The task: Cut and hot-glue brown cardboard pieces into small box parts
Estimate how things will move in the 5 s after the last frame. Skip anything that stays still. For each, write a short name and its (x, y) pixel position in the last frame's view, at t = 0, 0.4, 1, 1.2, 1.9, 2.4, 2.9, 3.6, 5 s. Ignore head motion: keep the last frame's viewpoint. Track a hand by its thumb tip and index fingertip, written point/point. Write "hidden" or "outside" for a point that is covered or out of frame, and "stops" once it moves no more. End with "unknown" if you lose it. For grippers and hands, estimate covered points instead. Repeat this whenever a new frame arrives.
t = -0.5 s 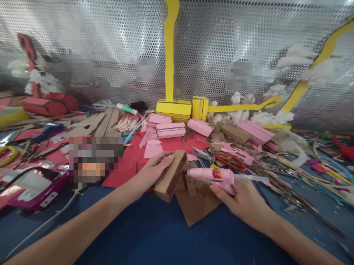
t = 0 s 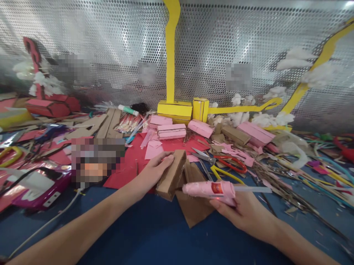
pink hot glue gun: (217, 191) (217, 189) (217, 191) (217, 196) (216, 199) (217, 189) (219, 181) (218, 181) (223, 166)
right hand: (212, 200)/(203, 195) (211, 199)/(205, 196) (211, 202)/(205, 199) (211, 205)/(208, 208) (212, 207)/(220, 215) (213, 200)/(205, 196) (215, 191)/(218, 196) (213, 191)/(207, 190) (218, 175)/(229, 189)

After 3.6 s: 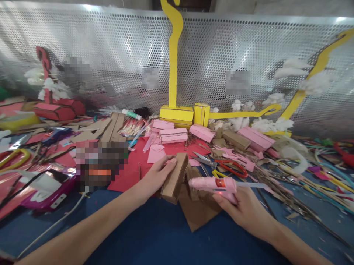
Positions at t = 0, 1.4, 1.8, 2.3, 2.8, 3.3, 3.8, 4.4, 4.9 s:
pink hot glue gun: (220, 185) (224, 170) (225, 169) (228, 168) (228, 168) (252, 157) (348, 191) (330, 191) (325, 190)
left hand: (177, 158)/(177, 157) (179, 160)/(178, 159) (174, 158)/(176, 155) (171, 158)/(171, 154) (134, 149)/(125, 134) (149, 151)/(148, 145) (161, 162)/(161, 162) (163, 162)/(162, 164) (179, 164)/(174, 160)
right hand: (215, 195)/(209, 194) (219, 179)/(230, 193) (220, 178)/(235, 193) (222, 176)/(240, 193) (222, 177)/(239, 192) (249, 168)/(255, 183) (345, 199)/(337, 207) (319, 199)/(336, 213) (324, 242)/(315, 229)

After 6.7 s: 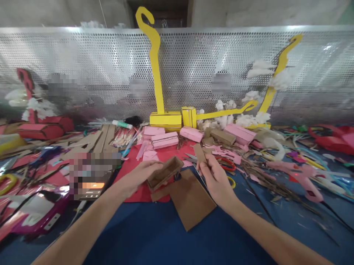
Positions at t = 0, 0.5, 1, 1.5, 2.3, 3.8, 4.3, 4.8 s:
small brown cardboard box: (165, 174) (170, 165) (174, 176) (175, 178) (177, 181) (179, 176) (182, 180) (180, 178)
narrow brown cardboard strip: (201, 158) (200, 162) (193, 171) (188, 178) (188, 179) (193, 184) (191, 179) (189, 177)
left hand: (165, 165)/(165, 168) (166, 164)/(170, 163) (180, 177)/(177, 164) (182, 182)/(179, 165) (184, 184)/(180, 166) (162, 161)/(181, 171) (182, 184)/(184, 173) (181, 178)/(180, 168)
right hand: (201, 163)/(199, 167) (199, 166)/(199, 173) (194, 168)/(195, 162) (186, 176)/(193, 180) (187, 177)/(193, 181) (197, 174)/(195, 176) (199, 171)/(195, 161) (187, 176)/(187, 185)

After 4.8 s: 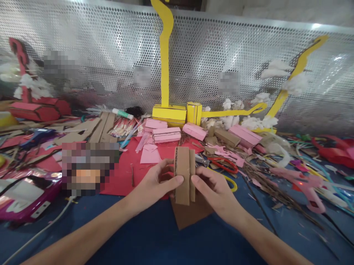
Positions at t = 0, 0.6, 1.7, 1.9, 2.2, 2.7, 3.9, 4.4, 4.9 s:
small brown cardboard box: (183, 176) (184, 178) (182, 174) (180, 169) (181, 172) (183, 179) (184, 183) stops
narrow brown cardboard strip: (192, 176) (195, 179) (191, 173) (189, 168) (189, 172) (193, 180) (194, 185) stops
left hand: (185, 177)/(182, 166) (187, 182)/(184, 167) (184, 173)/(181, 164) (181, 170)/(178, 162) (183, 176)/(179, 163) (185, 186)/(180, 167) stops
right hand: (192, 176)/(190, 185) (197, 178)/(196, 175) (204, 170)/(204, 182) (203, 170)/(200, 169) (201, 172)/(197, 179) (193, 188)/(196, 190) (191, 187)/(191, 186) (192, 188)/(189, 186) (195, 189)/(195, 189)

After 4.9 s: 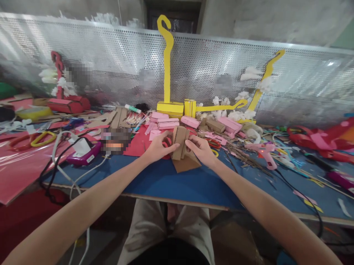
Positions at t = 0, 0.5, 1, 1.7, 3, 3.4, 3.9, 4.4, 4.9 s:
narrow brown cardboard strip: (185, 144) (186, 144) (184, 143) (184, 141) (183, 141) (185, 142) (186, 135) hidden hidden
left hand: (179, 145)/(176, 138) (179, 145)/(175, 139) (179, 144)/(175, 138) (178, 141)/(175, 137) (178, 141)/(174, 138) (178, 145)/(175, 138) (176, 142)/(170, 124) (178, 149)/(176, 145) (178, 152)/(176, 149)
right hand: (185, 141)/(187, 147) (184, 142)/(189, 148) (187, 139)/(190, 142) (193, 133)/(192, 137) (182, 143)/(186, 149) (181, 146)/(183, 149) (186, 141)/(185, 141) (186, 146)/(184, 146) (184, 151)/(184, 150)

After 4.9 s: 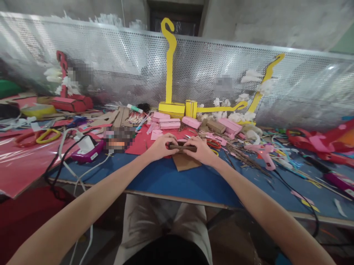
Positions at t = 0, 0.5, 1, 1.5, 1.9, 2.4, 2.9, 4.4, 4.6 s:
small brown cardboard box: (182, 149) (182, 148) (182, 148) (182, 145) (182, 146) (182, 145) (181, 144) (182, 141) (180, 143)
left hand: (179, 151)/(178, 148) (179, 150)/(178, 149) (178, 149)/(176, 147) (177, 147)/(175, 146) (176, 146)/(174, 145) (174, 145)/(173, 143) (174, 145)/(173, 142) (177, 144)/(178, 143) (175, 144)/(174, 141)
right hand: (185, 150)/(185, 149) (184, 150)/(185, 150) (185, 149)/(185, 148) (187, 147)/(189, 148) (188, 146)/(189, 145) (189, 142)/(192, 144) (197, 133)/(195, 138) (190, 140)/(191, 144) (198, 134)/(198, 141)

